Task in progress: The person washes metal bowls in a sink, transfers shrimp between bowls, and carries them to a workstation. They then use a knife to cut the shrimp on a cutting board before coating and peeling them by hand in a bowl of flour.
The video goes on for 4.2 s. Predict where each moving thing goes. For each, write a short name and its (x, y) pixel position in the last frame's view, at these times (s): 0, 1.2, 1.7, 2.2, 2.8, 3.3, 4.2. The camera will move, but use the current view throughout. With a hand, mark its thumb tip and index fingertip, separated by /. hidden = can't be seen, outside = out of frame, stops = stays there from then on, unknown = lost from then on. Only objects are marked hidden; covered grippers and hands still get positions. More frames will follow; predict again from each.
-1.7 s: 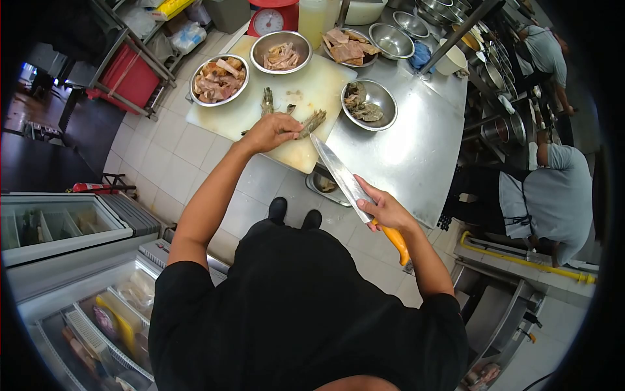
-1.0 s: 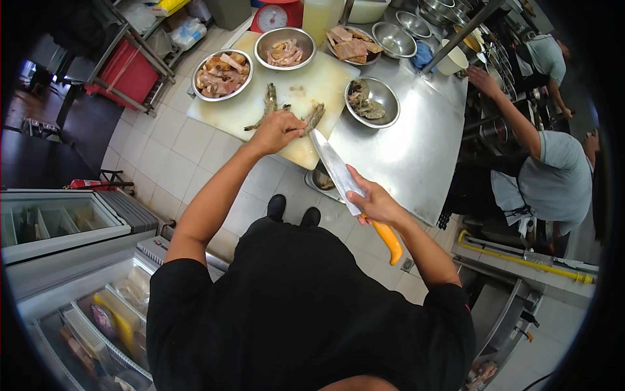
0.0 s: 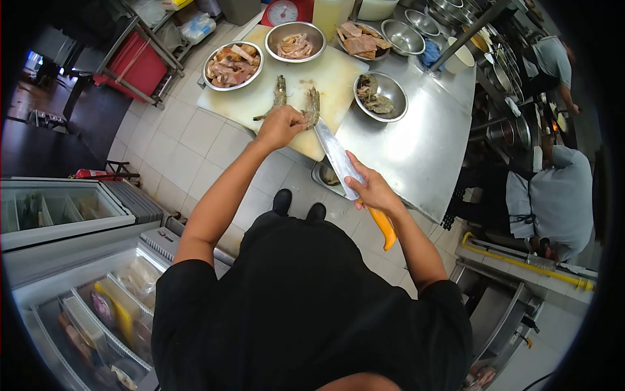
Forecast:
orange-handled knife: (354, 184) (342, 191) (345, 188) (357, 189) (346, 193) (345, 196) (394, 203)
raw grey shrimp: (312, 108) (303, 109) (304, 108) (312, 104) (310, 105) (310, 107) (276, 89)
left hand: (304, 125)/(304, 121) (302, 129)/(303, 124) (305, 128)/(305, 122) (312, 125)/(310, 121) (309, 128)/(307, 125) (308, 129)/(307, 125) (367, 83)/(369, 75)
right hand: (347, 182)/(347, 154) (336, 190)/(337, 163) (337, 184)/(339, 157) (350, 189)/(349, 162) (340, 191)/(343, 163) (340, 196)/(345, 166) (390, 207)/(404, 184)

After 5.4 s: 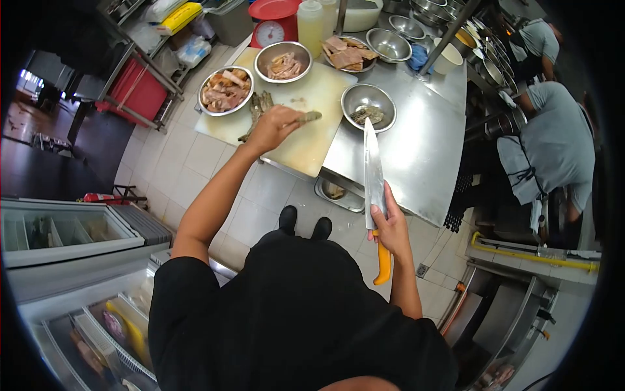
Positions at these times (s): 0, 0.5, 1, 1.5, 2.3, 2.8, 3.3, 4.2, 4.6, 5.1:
orange-handled knife: (376, 203) (360, 211) (355, 208) (357, 212) (354, 209) (355, 195) (344, 198) (334, 201) (334, 203) (334, 206)
raw grey shrimp: (306, 118) (297, 140) (310, 135) (311, 135) (312, 134) (310, 127) (307, 124) (300, 122) (296, 121) (295, 124)
left hand: (299, 120)/(302, 113) (297, 159)/(292, 142) (297, 150)/(300, 142) (299, 149)/(301, 141) (299, 149)/(302, 143) (301, 139)/(303, 135) (301, 140)/(302, 135) (296, 143)/(296, 138) stops
right hand: (375, 208)/(384, 187) (354, 210)/(352, 202) (347, 210)/(349, 184) (351, 215)/(354, 189) (348, 211)/(349, 185) (346, 193)/(346, 167) (335, 197)/(338, 171) (326, 197)/(330, 171) unknown

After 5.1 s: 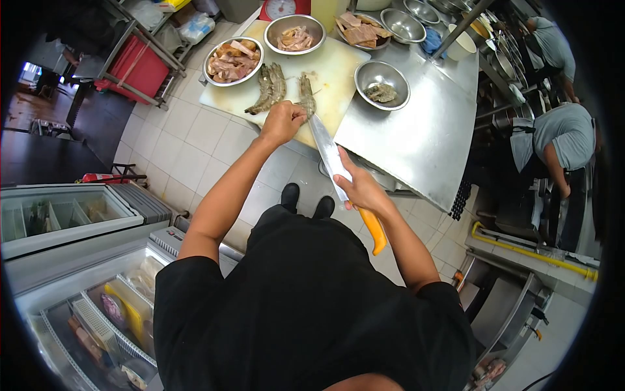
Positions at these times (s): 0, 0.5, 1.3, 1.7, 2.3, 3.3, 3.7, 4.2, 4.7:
orange-handled knife: (346, 183) (342, 183) (337, 202) (311, 222) (321, 230) (342, 220) (328, 214) (325, 233) (319, 222)
raw grey shrimp: (308, 96) (301, 99) (294, 106) (276, 80) hidden (264, 105) stops
dark-headed raw shrimp: (382, 93) (382, 93) (382, 93) (382, 93) (383, 94) (332, 74) (318, 90) stops
left hand: (305, 118)/(304, 113) (302, 121)/(302, 116) (288, 102)/(294, 100) (302, 109)/(296, 102) (377, 86)/(373, 80) (334, 67)/(328, 67) (308, 86)/(305, 74) (306, 99)/(310, 90) (307, 111)/(312, 94)
right hand: (337, 179)/(341, 151) (333, 178)/(335, 151) (329, 208)/(347, 179) (307, 217)/(324, 212) (312, 232)/(330, 227) (336, 221)/(351, 212) (318, 216)/(334, 205) (315, 235)/(334, 227) (311, 224)/(327, 214)

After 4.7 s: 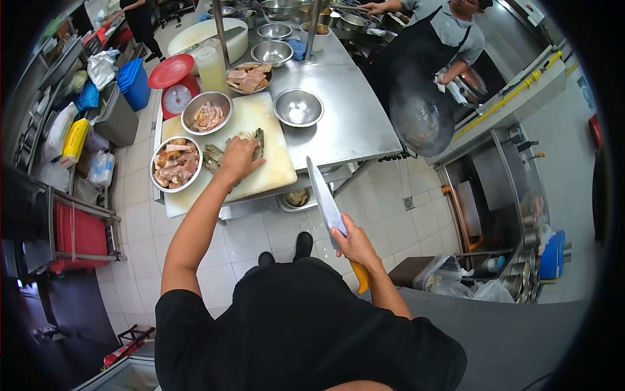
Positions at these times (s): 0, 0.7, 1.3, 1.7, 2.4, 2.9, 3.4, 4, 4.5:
orange-handled knife: (337, 225) (323, 218) (318, 211) (315, 207) (319, 204) (317, 195) (318, 195) (310, 203) (312, 198)
dark-headed raw shrimp: (258, 145) (266, 149) (267, 148) (268, 148) (270, 147) (271, 144) (271, 143) (267, 142) (265, 142)
right hand: (334, 230)/(336, 216) (319, 221)/(316, 197) (313, 211)/(310, 189) (310, 209)/(308, 190) (313, 207)/(308, 184) (308, 193)/(303, 171) (310, 192)/(306, 171) (302, 202)/(300, 180) (304, 195)/(300, 175)

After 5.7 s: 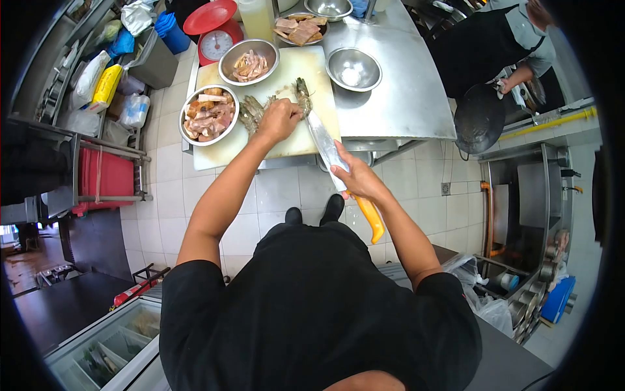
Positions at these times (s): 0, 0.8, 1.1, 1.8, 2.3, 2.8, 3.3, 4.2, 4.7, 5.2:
orange-handled knife: (343, 178) (354, 169) (355, 176) (354, 177) (353, 181) (351, 180) (346, 177) (360, 189) (414, 175) (422, 168)
steel mixing bowl: (353, 69) (353, 69) (353, 69) (353, 69) (353, 69) (353, 69) (353, 69) (353, 69) (354, 70) (341, 0)
left hand: (301, 115)/(299, 113) (301, 117)/(297, 116) (301, 118)/(299, 115) (300, 118)/(302, 114) (301, 117)/(303, 115) (299, 118)/(300, 115) (299, 117)/(299, 114) (292, 116)/(293, 113) (332, 68)/(319, 68) (332, 7)/(333, 14)
right hand: (334, 171)/(336, 145) (344, 166)/(344, 138) (347, 171)/(348, 143) (345, 174)/(346, 146) (342, 176)/(341, 149) (340, 176)/(341, 150) (334, 170)/(334, 143) (351, 189)/(352, 158) (416, 179)/(416, 176) (425, 175)/(424, 164)

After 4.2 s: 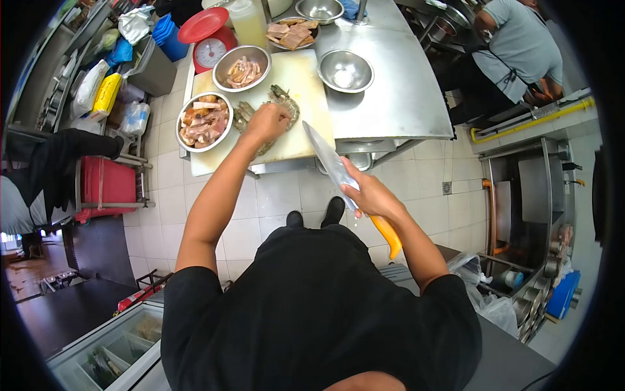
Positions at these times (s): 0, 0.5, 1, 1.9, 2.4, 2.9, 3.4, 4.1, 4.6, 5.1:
orange-handled knife: (353, 191) (409, 175) (417, 167) (312, 81) (302, 91) stops
steel mixing bowl: (345, 71) (346, 71) (330, 2) (314, 6) (314, 6) (319, 6) (310, 47) (283, 222) (302, 189) (283, 193)
dark-headed raw shrimp: (289, 106) (285, 102) (285, 102) (285, 102) (285, 102) (285, 102) (285, 102) (280, 115) (294, 142) (282, 201)
left hand: (285, 120)/(286, 117) (323, 71)/(310, 71) (321, 10)/(322, 16) (226, 156)/(228, 155) (218, 183)/(224, 185) (265, 210)/(272, 213) (301, 168)/(291, 156) (288, 236)/(271, 231) (289, 202)/(286, 194) (271, 213)/(271, 202)
right hand: (344, 190)/(345, 160) (410, 179)/(411, 175) (421, 174)/(419, 163) (311, 89)/(317, 77) (314, 44)/(321, 47) (337, 3)/(342, 3) (333, 25)/(333, 25) (274, 106)/(278, 96) (299, 153)/(302, 135) (266, 133)/(272, 109)

